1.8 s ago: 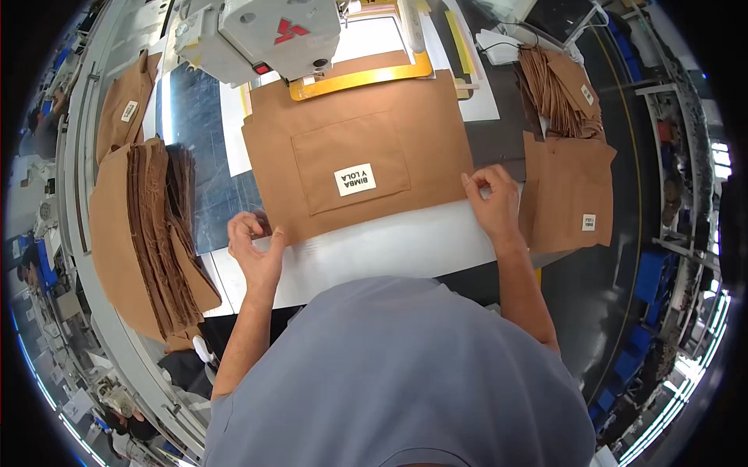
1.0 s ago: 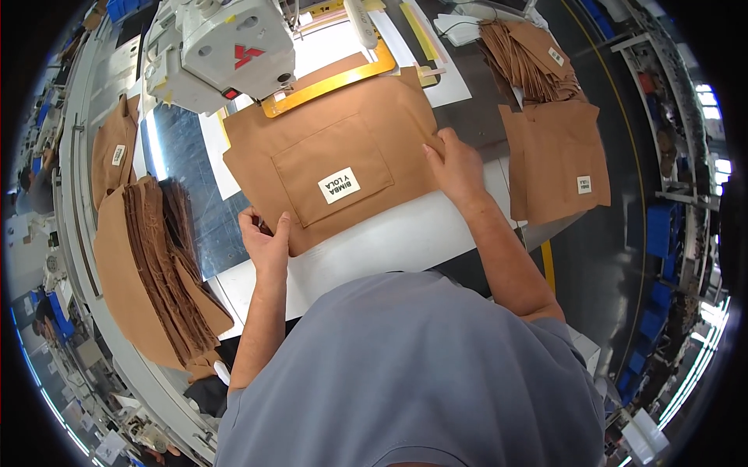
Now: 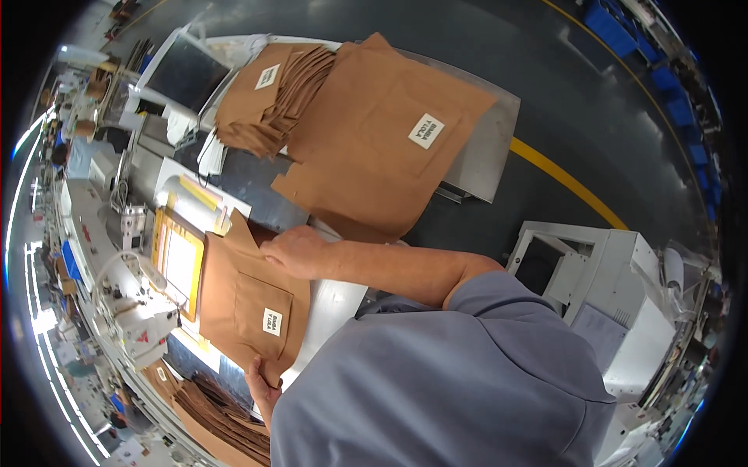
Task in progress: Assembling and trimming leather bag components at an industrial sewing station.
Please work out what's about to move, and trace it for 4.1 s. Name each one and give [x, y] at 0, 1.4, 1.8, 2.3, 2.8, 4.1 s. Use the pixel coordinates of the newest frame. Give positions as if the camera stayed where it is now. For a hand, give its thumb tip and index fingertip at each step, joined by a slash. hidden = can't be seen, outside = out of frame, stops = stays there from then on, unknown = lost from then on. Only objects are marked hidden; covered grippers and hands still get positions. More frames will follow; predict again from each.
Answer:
brown bag panel with pocket and label: [255, 301] [384, 142] [382, 147] [382, 147] [382, 147] [374, 129]
left hand: [256, 358]/[256, 352] [358, 256]/[328, 234] [333, 274]/[327, 263] outside [388, 282]/[396, 254] [414, 115]/[393, 106]
right hand: [270, 260]/[273, 256] [470, 78]/[468, 69] [476, 62]/[475, 53] [290, 94]/[286, 84] [473, 77]/[487, 68] [412, 123]/[417, 117]

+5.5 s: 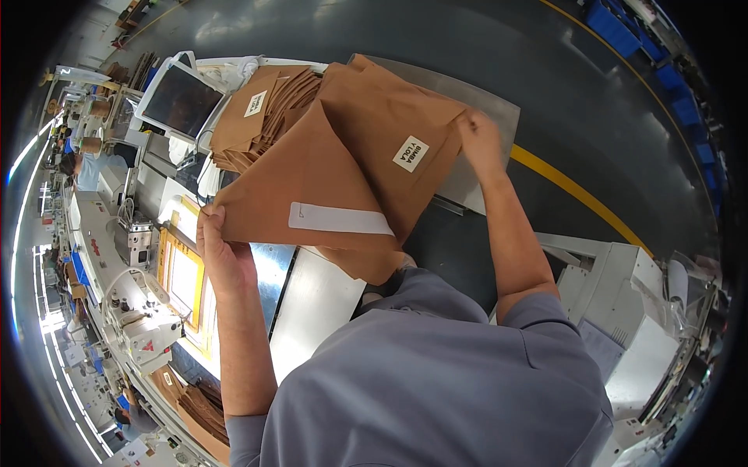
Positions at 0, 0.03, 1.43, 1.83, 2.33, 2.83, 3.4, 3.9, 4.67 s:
brown bag panel with pocket and label: [313, 193] [315, 192] [321, 191] [312, 195] [312, 199] [265, 222] [305, 178] [370, 157] [254, 313]
brown bag panel with pocket and label: [397, 134] [399, 134] [394, 133] [398, 132] [396, 131] [372, 138] [603, 170] [585, 231] [223, 370]
left hand: [213, 208]/[217, 212] [213, 208]/[218, 212] [232, 220]/[236, 223] [218, 224]/[223, 226] [219, 234]/[224, 236] [153, 251]/[161, 243] [235, 114]/[246, 111] [441, 138]/[428, 121] [209, 390]/[209, 371]
right hand: [450, 130]/[451, 109] [454, 123]/[458, 106] [461, 124]/[462, 125] [443, 121]/[442, 116] [440, 116]/[436, 109] [418, 80]/[410, 68] [680, 176]/[679, 159] [629, 226]/[620, 189] [205, 337]/[199, 325]

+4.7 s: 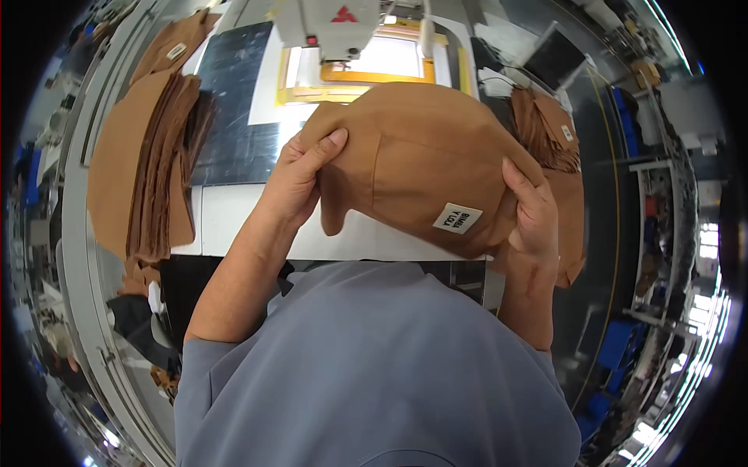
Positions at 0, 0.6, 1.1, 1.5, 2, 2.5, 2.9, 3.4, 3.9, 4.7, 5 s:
brown bag panel with pocket and label: [421, 163] [326, 171] [341, 163] [341, 159] [342, 157] [346, 160] [346, 160] [349, 160] [351, 162] [352, 160] [336, 163]
left hand: [343, 132]/[358, 125] [278, 156]/[280, 139] [294, 145]/[295, 133] [290, 142]/[294, 130] [312, 146]/[304, 129] [308, 147]/[302, 131] [304, 146]/[303, 134] [299, 144]/[302, 135] [301, 144]/[303, 133] [299, 134]/[308, 131] [274, 123]/[274, 124]
right hand: [516, 162]/[494, 138] [382, 147]/[364, 134] [393, 145]/[388, 131] [393, 142]/[386, 128] [392, 143]/[383, 134] [387, 144]/[379, 136] [390, 142]/[381, 133] [401, 137]/[382, 134] [391, 148]/[384, 140] [404, 142]/[389, 136] [402, 155]/[388, 147]

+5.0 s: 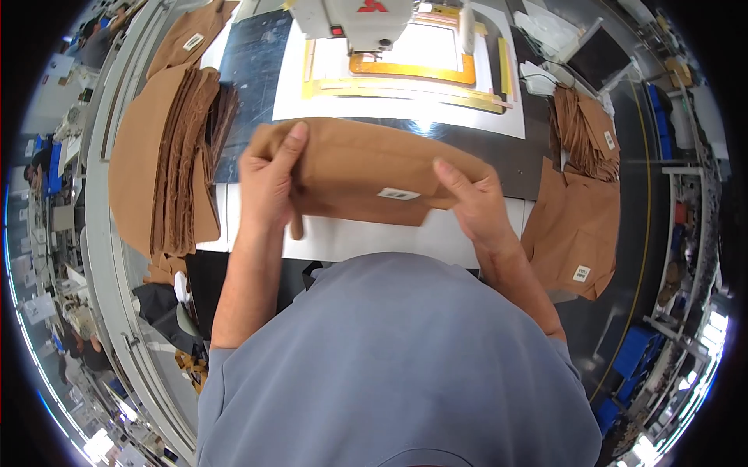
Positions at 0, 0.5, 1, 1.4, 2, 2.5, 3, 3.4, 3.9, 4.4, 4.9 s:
brown bag panel with pocket and label: [368, 172] [383, 170] [365, 168] [361, 167] [354, 159] [347, 156] [343, 157] [337, 162] [332, 173] [331, 174] [339, 164]
left hand: [299, 127]/[300, 126] [375, 114]/[386, 70] [407, 233]/[406, 178] [410, 235]/[397, 168] [380, 184]/[372, 144] [365, 224]/[358, 205] [289, 236]/[291, 223] [247, 230]/[251, 222] [253, 229]/[251, 225] [308, 236]/[293, 199] [364, 208]/[360, 179]
right hand: [440, 165]/[425, 153] [434, 213]/[439, 169] [443, 202]/[450, 180] [434, 193]/[431, 193] [431, 204]/[427, 208] [431, 193]/[425, 205] [442, 185]/[427, 194] [444, 199]/[429, 209] [428, 220]/[423, 232] [425, 221]/[416, 231] [403, 216]/[390, 215]

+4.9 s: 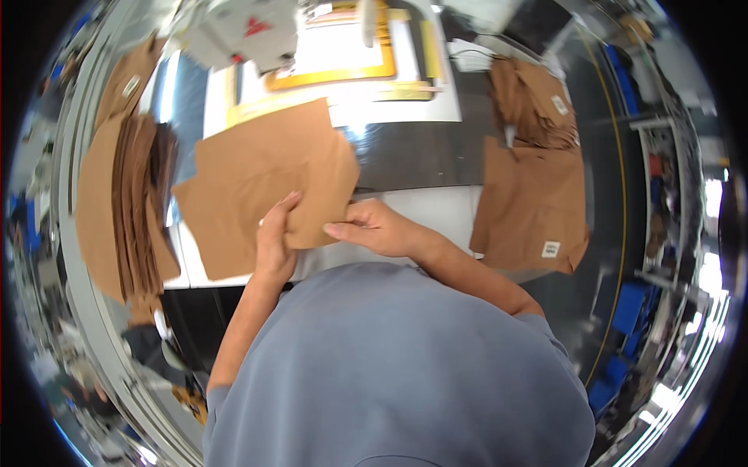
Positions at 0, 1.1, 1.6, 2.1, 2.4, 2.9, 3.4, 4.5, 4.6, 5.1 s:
small metal thread snips: hidden [474, 20] [463, 9] [339, 178] [324, 181] [321, 186] hidden [319, 183] stops
left hand: [303, 224]/[295, 195] [266, 202]/[275, 198] [266, 189]/[269, 188] [289, 177]/[286, 177] [285, 179]/[286, 179] [287, 181]/[286, 180] [283, 177]/[287, 180] [290, 182]/[293, 181] stops
right hand: [332, 229]/[322, 229] [464, 23]/[470, 14] [471, 15]/[469, 12] [342, 190]/[342, 168] [318, 196]/[324, 174] [317, 198]/[324, 178] unknown

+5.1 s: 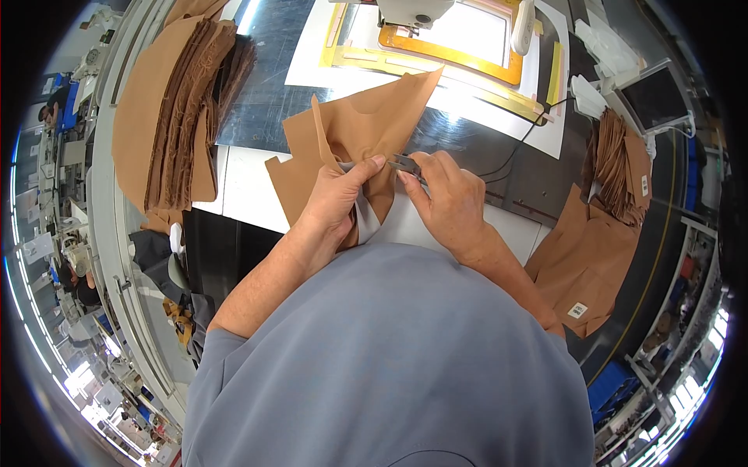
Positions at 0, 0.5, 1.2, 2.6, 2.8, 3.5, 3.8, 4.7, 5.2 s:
left hand: [380, 156]/[379, 153] [380, 157]/[380, 155] [381, 149]/[379, 146] [384, 154]/[384, 152] [386, 155]/[385, 151] [379, 155]/[384, 154] [378, 153]/[383, 154] [375, 155]/[380, 156] [383, 159]/[392, 162]

